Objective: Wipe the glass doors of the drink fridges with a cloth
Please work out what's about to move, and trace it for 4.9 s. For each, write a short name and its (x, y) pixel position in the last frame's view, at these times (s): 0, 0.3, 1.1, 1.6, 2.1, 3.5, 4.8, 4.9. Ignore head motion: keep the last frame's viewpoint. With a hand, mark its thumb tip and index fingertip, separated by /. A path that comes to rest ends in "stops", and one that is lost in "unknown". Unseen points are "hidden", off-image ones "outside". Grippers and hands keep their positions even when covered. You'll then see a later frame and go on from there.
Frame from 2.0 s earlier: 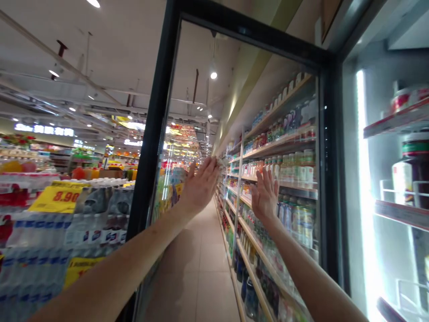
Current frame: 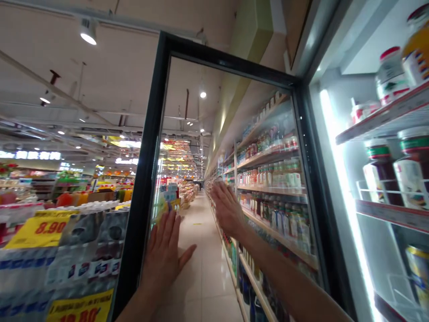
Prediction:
small crumpled whitish cloth: (217, 184) (234, 183) (285, 211) (243, 240) (236, 255) (254, 224) (290, 201) (297, 196)
left hand: (193, 242)/(181, 218) (193, 240)/(181, 216) (193, 238)/(183, 219) (198, 270)/(201, 248) (196, 268)/(201, 249) (199, 267)/(200, 246) stops
right hand: (232, 199)/(224, 184) (238, 198)/(236, 183) (268, 228)/(270, 211) (246, 261)/(243, 243) (249, 268)/(240, 251) (253, 245)/(249, 227) (278, 214)/(277, 199) (279, 205)/(280, 192)

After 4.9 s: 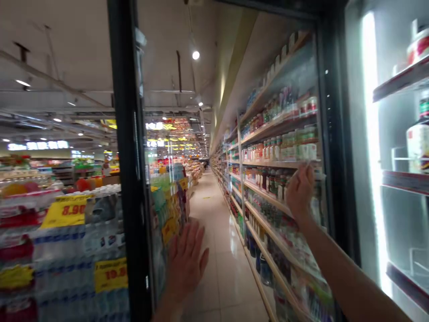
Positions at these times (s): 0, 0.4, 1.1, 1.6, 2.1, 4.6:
small crumpled whitish cloth: (310, 171) (279, 151) (293, 130) (284, 116) (239, 115) (295, 177)
left hand: (203, 247)/(202, 230) (201, 248)/(202, 230) (204, 248)/(202, 231) (187, 200)/(181, 180) (185, 191)/(175, 169) unknown
right hand: (287, 183)/(288, 167) (273, 170)/(274, 153) (271, 147)/(269, 131) (265, 128)/(265, 113) (244, 137)/(235, 122) (281, 197)/(281, 178)

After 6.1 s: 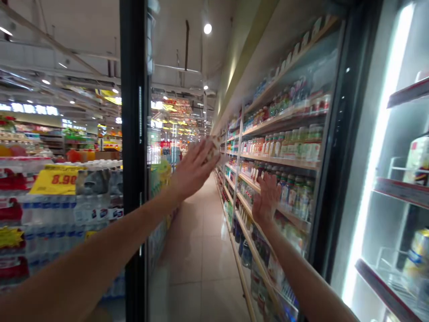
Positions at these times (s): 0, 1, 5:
small crumpled whitish cloth: (212, 148) (201, 233) hidden
left hand: (213, 184)/(224, 174) (190, 230)/(203, 230) unknown

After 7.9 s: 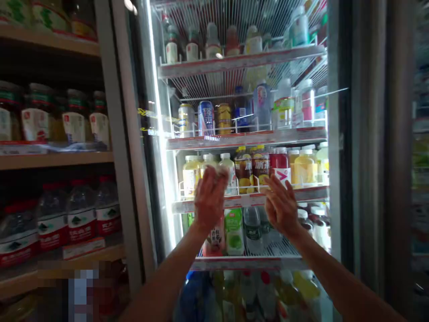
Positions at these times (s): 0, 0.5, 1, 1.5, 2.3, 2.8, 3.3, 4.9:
small crumpled whitish cloth: (216, 174) (245, 178) (286, 182) (300, 142) (275, 214) (261, 230) (295, 243) hidden
left hand: (214, 188)/(219, 172) (241, 195)/(248, 179) (250, 209)/(244, 182) (231, 207)/(233, 190) (268, 220)/(264, 221) (259, 223)/(259, 223) (305, 268)/(311, 258) (227, 224)/(230, 208)
right hand: (268, 199)/(259, 191) (257, 209)/(258, 187) (298, 197)/(291, 188) (285, 164)/(284, 144) (275, 211)/(273, 204) (278, 234)/(265, 228) (300, 241)/(287, 226) unknown

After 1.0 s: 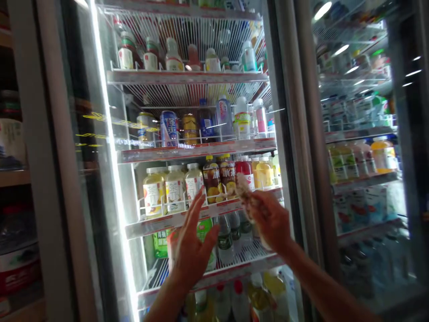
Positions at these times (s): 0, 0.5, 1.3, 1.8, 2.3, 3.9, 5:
small crumpled whitish cloth: (244, 190) (254, 152) (237, 222) (224, 242) (254, 249) hidden (94, 268)
left hand: (211, 222)/(204, 195) (196, 222)/(196, 204) (231, 230)/(228, 230) (221, 235)/(223, 234) (261, 273)/(266, 261) (193, 240)/(194, 222) (105, 296)/(86, 276)
right hand: (254, 203)/(248, 195) (244, 172)/(241, 155) (236, 220)/(234, 213) (239, 243)/(228, 239) (258, 245)/(248, 232) unknown

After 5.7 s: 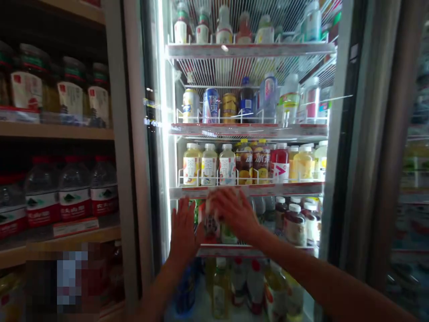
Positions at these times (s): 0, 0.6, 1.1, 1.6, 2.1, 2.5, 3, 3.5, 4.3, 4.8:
small crumpled whitish cloth: (213, 202) (326, 178) (307, 180) (288, 183) (296, 162) (274, 165) (177, 137) (184, 134) (169, 124) (183, 123)
left hand: (200, 220)/(195, 202) (226, 212)/(226, 196) (229, 211)/(227, 196) (228, 212)/(227, 197) (232, 212)/(232, 195) (289, 187)/(283, 164) (208, 144)/(201, 128) (210, 144)/(203, 127) (202, 134)/(197, 117) (211, 137)/(206, 119)
right hand: (225, 204)/(215, 193) (306, 193)/(310, 176) unknown

